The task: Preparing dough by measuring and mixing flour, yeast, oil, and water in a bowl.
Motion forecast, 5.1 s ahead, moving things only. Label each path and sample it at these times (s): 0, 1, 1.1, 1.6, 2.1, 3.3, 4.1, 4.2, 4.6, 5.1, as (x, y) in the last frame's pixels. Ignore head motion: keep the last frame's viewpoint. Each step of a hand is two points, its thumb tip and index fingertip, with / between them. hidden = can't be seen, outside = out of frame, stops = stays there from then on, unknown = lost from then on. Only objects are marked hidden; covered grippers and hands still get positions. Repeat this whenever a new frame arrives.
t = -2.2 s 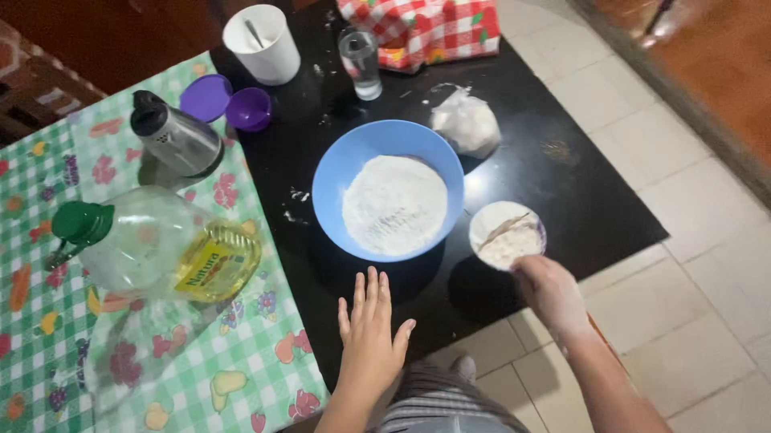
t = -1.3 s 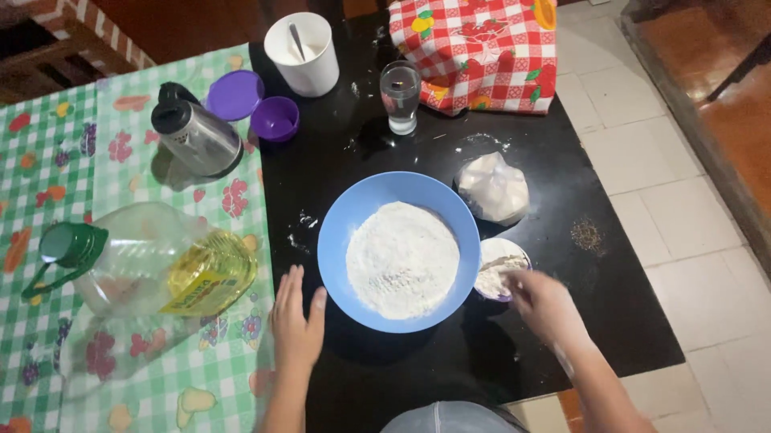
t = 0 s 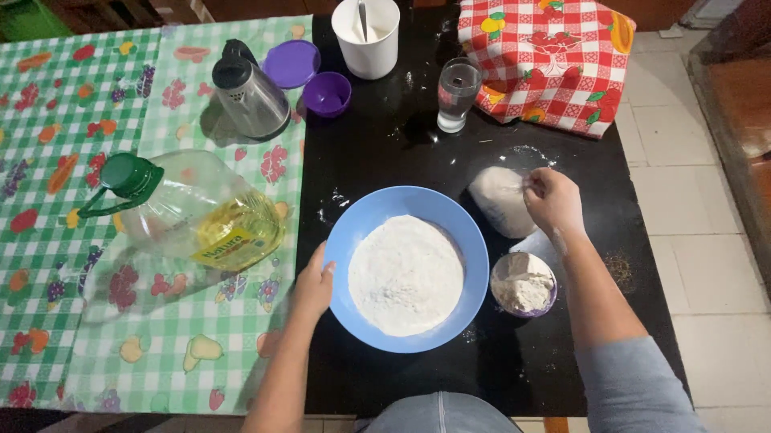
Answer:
clear plastic bag of flour: (502, 201) (466, 188) (464, 191) (459, 191) (463, 191) (464, 193) (460, 195) (464, 196) (451, 192) (449, 186)
large blue mixing bowl: (406, 268) (418, 286) stops
left hand: (332, 263)/(324, 241) (462, 177)/(463, 167) (460, 177)/(461, 168) (454, 180)/(460, 174) (463, 178)/(462, 168) (464, 175)/(459, 167) (447, 174)/(467, 156) (451, 182)/(461, 174) (447, 157)/(448, 156) (429, 153)/(429, 154)
right hand: (528, 188)/(528, 179) (490, 169)/(492, 161) (478, 176)/(477, 165) (471, 186)/(468, 177) (471, 179)/(473, 177) (472, 173)/(474, 170) (516, 150)/(519, 148) (484, 186)/(486, 181) (473, 181)/(480, 176) (476, 182)/(482, 179)

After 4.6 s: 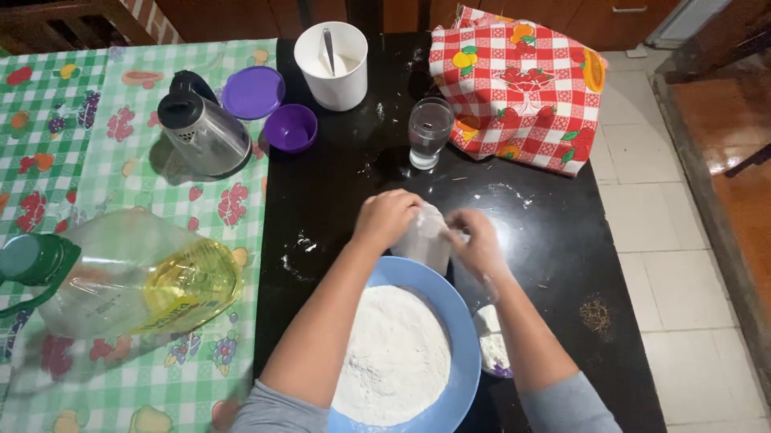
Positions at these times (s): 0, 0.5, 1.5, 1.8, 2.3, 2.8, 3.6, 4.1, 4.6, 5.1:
clear plastic bag of flour: (424, 239) (421, 233) (425, 236) (428, 233) (433, 227) (427, 232) (439, 237) (441, 238) (436, 236) (443, 232)
left hand: (418, 209)/(419, 206) (399, 202)/(399, 202) (413, 216)/(411, 195) (418, 221)/(419, 208) (422, 242)/(396, 242) (428, 228)/(404, 222) (419, 229)/(416, 213) (399, 208)/(405, 199) (405, 205)/(394, 196) (429, 237)/(437, 213)
right hand: (447, 231)/(453, 225) (449, 231)/(456, 227) (454, 219)/(458, 220) (488, 202)/(497, 203) (504, 191)/(500, 195) (468, 195)/(479, 212) (492, 210)/(488, 206) (491, 215)/(491, 218) (491, 197)/(498, 194) (448, 251)/(444, 247)

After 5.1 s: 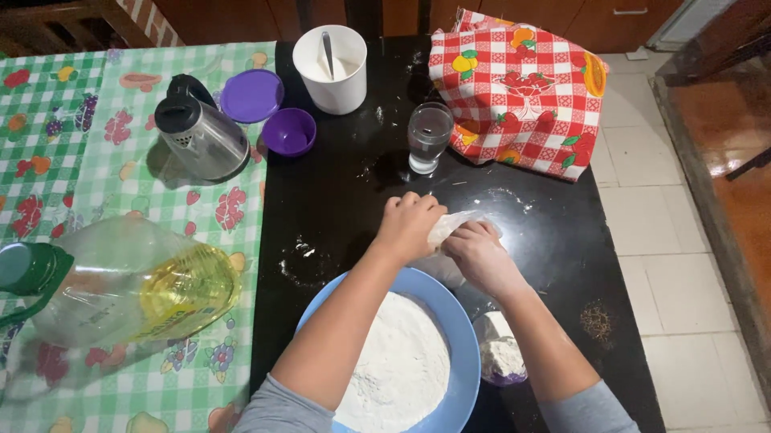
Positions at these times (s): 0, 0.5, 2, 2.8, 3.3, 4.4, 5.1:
clear plastic bag of flour: (447, 244) (440, 233) (431, 219) (400, 224) (400, 224) (400, 224) (427, 239)
small purple scooping bowl: (289, 132) (289, 132) (289, 132) (290, 129) (437, 210) (425, 218) (429, 220)
left hand: (431, 244)/(440, 220) (414, 199)/(414, 192) (404, 242)/(416, 201) (310, 180)/(304, 160) (390, 254)/(398, 244) (388, 209)/(382, 220) (395, 195)/(413, 222)
right hand: (451, 258)/(446, 254) (456, 266)/(446, 260) (461, 247)/(455, 198) (513, 234)/(514, 230) (499, 206)/(466, 192) (431, 234)/(432, 197) (417, 229)/(440, 208)

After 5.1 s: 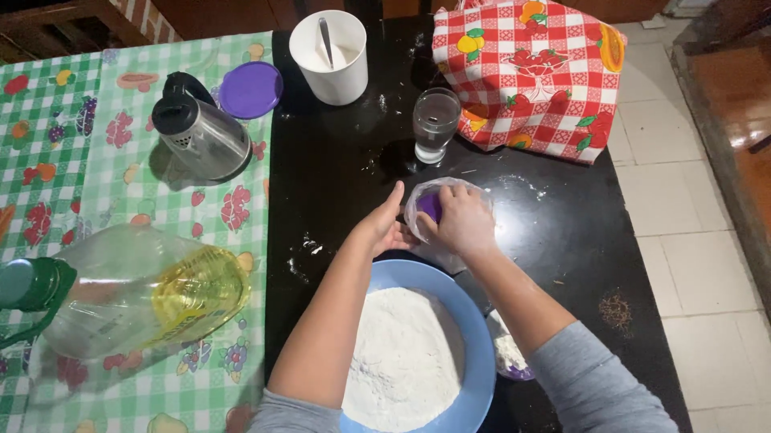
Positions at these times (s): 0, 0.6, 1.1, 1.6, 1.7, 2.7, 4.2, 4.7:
clear plastic bag of flour: (430, 231) (454, 228) (429, 234) (429, 234) (429, 234) (429, 234) (418, 222) (435, 200)
small purple scooping bowl: (434, 209) (465, 218) (460, 218) (459, 247) (431, 278) (399, 382) (450, 202) hidden
left hand: (398, 184)/(418, 211) (427, 190)/(430, 209) (399, 188)/(400, 201) (309, 266)/(330, 265) (314, 285)/(336, 282) (324, 249)/(328, 244) (395, 195)/(391, 195) (420, 188)/(415, 190)
right hand: (421, 219)/(445, 196) (477, 194)/(474, 210) (491, 198)/(468, 210) (504, 218)/(479, 222) (465, 247)/(460, 231) (406, 404)/(398, 346) (473, 210)/(478, 169) (420, 206)/(423, 196)

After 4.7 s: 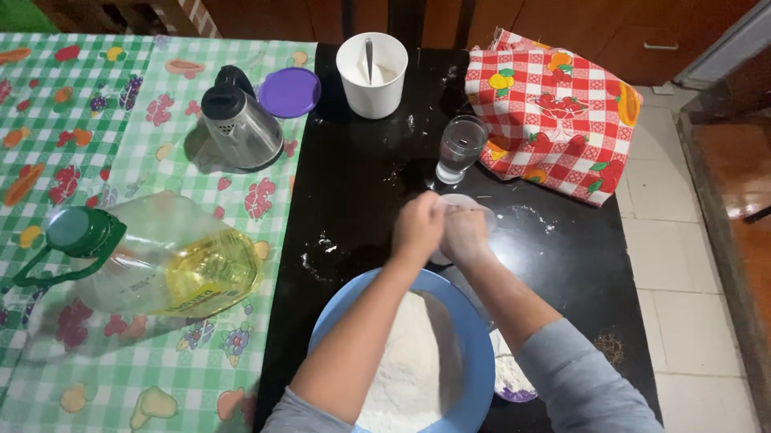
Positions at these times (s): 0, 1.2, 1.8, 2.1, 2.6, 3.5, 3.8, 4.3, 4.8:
clear plastic bag of flour: (463, 214) (462, 219) (440, 221) (404, 216) (385, 225) (381, 232) (376, 229) (375, 211) (385, 218)
small purple scooping bowl: hidden hidden (461, 231) (451, 231) (418, 302) (438, 302) (451, 231) (428, 208) (412, 193)
left hand: (442, 203)/(436, 205) (485, 211)/(478, 208) (451, 197)/(441, 201) (402, 176)/(393, 176) (357, 201)/(345, 188) (353, 210)/(338, 195) (361, 207)/(341, 194) (408, 192)/(406, 185) (500, 247)/(493, 252)
right hand: (436, 222)/(440, 214) (483, 223)/(470, 218) (476, 219)/(461, 224) (491, 223)/(475, 244) (417, 307)/(420, 276) (443, 310)/(450, 268) (475, 219)/(480, 195) (419, 216)/(414, 202) (436, 214)/(413, 200)

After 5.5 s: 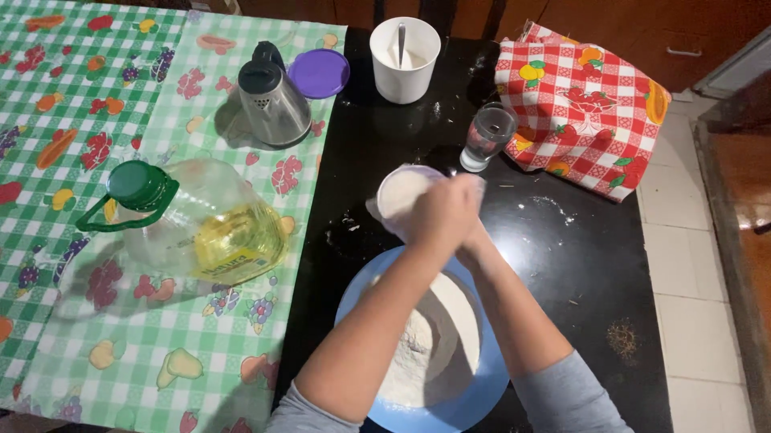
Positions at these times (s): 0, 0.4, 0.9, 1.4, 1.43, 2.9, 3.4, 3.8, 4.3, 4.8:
clear plastic bag of flour: (410, 204) (394, 205) (318, 181) (315, 211) (320, 211) (358, 192) (451, 231) (457, 276) (405, 330) (412, 362)
small purple scooping bowl: (407, 197) (454, 220) (424, 288) (414, 251) (409, 244) (502, 268) stops
left hand: (473, 187)/(475, 186) (374, 152)/(380, 151) (295, 124)/(301, 125) (294, 141)/(303, 141) (296, 142)/(305, 143) (310, 77)/(319, 73) (292, 248)/(299, 195) (351, 349)/(398, 276) (393, 350)/(383, 292) (415, 356)/(410, 307)
right hand: (457, 203)/(443, 199) (490, 213)/(472, 205) (406, 331)/(428, 265) (420, 269)/(444, 225) (422, 261)/(441, 220) (496, 210)/(518, 183) (458, 235)/(436, 219) (550, 275)/(518, 213) (484, 317)/(508, 277) (436, 353)/(434, 322)

